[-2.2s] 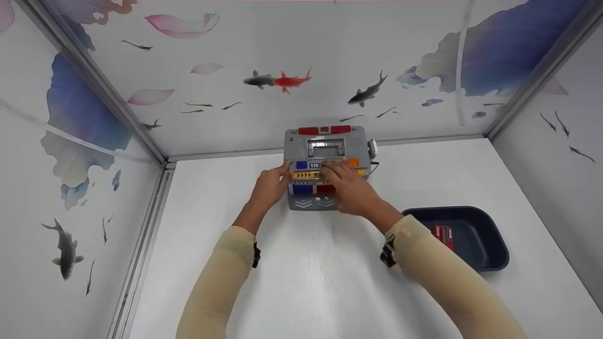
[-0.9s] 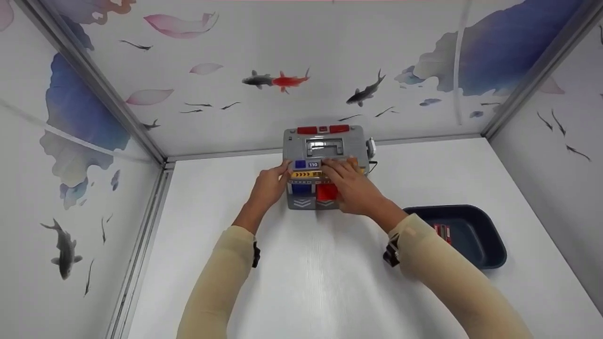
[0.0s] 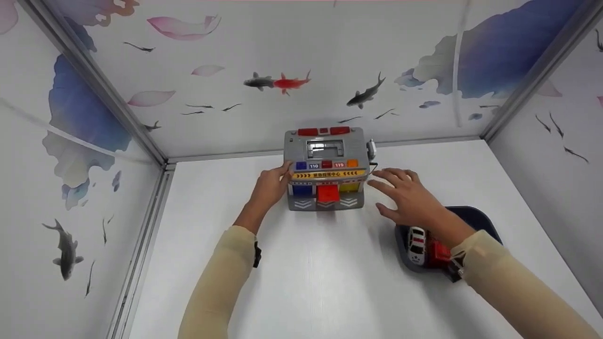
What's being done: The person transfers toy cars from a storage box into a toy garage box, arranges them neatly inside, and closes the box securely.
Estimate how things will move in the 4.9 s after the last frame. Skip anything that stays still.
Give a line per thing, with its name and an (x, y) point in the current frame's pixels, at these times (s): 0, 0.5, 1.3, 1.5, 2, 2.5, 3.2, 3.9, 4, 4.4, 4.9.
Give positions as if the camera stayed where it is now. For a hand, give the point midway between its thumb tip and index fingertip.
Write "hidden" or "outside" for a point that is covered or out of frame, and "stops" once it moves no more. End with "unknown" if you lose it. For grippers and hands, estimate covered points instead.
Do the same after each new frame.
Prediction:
red toy fire truck: (438, 251) (438, 251) (438, 251) (435, 250) (435, 246) (442, 245) (433, 237) (402, 227) (399, 227) (386, 227) (373, 230)
right hand: (374, 195) (400, 216) (434, 243) (436, 245) (437, 243) (442, 241) (436, 232) (402, 220) (395, 222) (377, 223) (367, 227)

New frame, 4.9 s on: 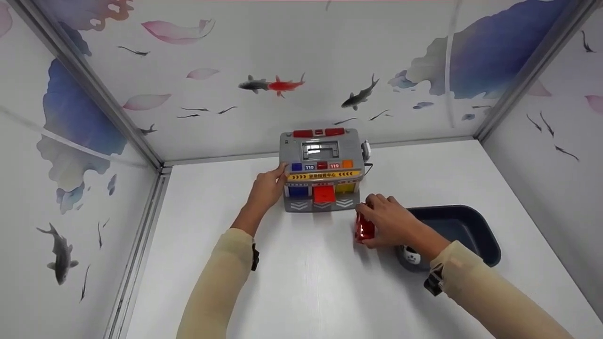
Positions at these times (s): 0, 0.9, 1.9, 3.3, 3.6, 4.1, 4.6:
red toy fire truck: (365, 226) (348, 227) (332, 222) (325, 215) (323, 214) (321, 211) (320, 208)
right hand: (362, 227) (346, 229) (332, 225) (327, 220) (328, 220) (327, 218) (327, 213)

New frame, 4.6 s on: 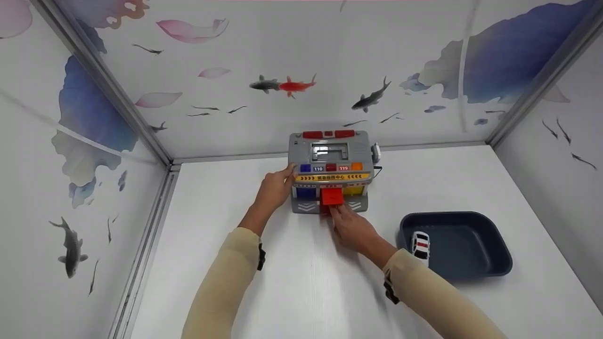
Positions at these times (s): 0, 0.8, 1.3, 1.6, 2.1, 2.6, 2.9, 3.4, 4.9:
right hand: (334, 215) (334, 221) (334, 219) (335, 221) (336, 217) (335, 212) (336, 209) (341, 213) (333, 184)

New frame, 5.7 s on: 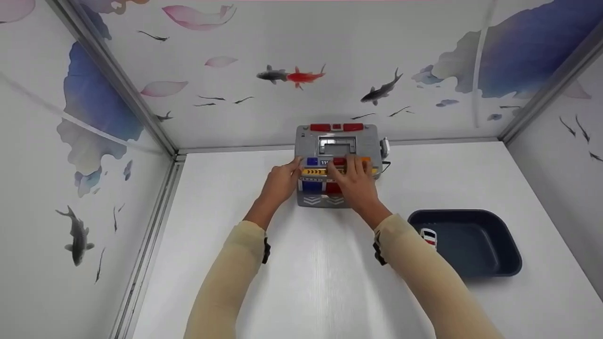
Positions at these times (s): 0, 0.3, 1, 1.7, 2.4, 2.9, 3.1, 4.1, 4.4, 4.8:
right hand: (341, 174) (341, 173) (341, 174) (340, 174) (326, 177) (317, 181) (317, 182) (324, 188) (338, 194) (366, 206)

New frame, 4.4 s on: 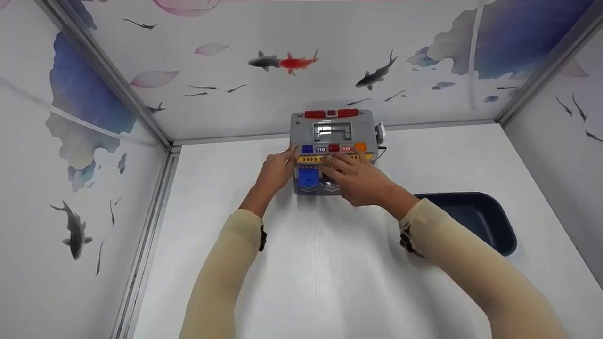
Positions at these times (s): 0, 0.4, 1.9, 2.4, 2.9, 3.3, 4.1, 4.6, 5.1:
white toy car: (424, 224) (424, 224) (427, 232) (428, 227) (431, 221) (429, 215) (402, 204) (385, 202) (369, 201)
right hand: (334, 181) (363, 192) (425, 236) (423, 233) (426, 228) (426, 223) (398, 210) (382, 207) (367, 207)

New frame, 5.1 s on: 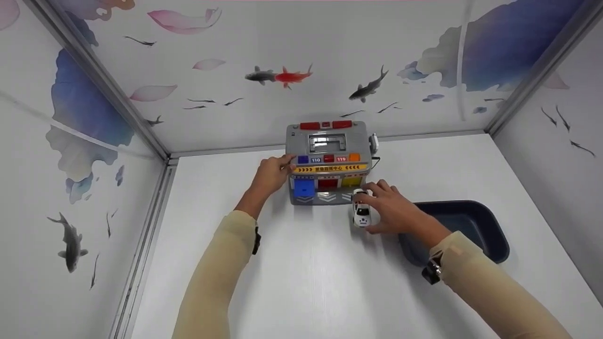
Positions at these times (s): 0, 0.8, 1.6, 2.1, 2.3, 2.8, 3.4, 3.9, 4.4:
white toy car: (362, 209) (336, 213) (316, 214) (309, 212) (308, 213) (307, 210) (303, 205) (305, 201) hidden
right hand: (362, 216) (336, 218) (317, 216) (312, 214) (311, 214) (310, 212) (312, 207) (317, 209) (312, 214)

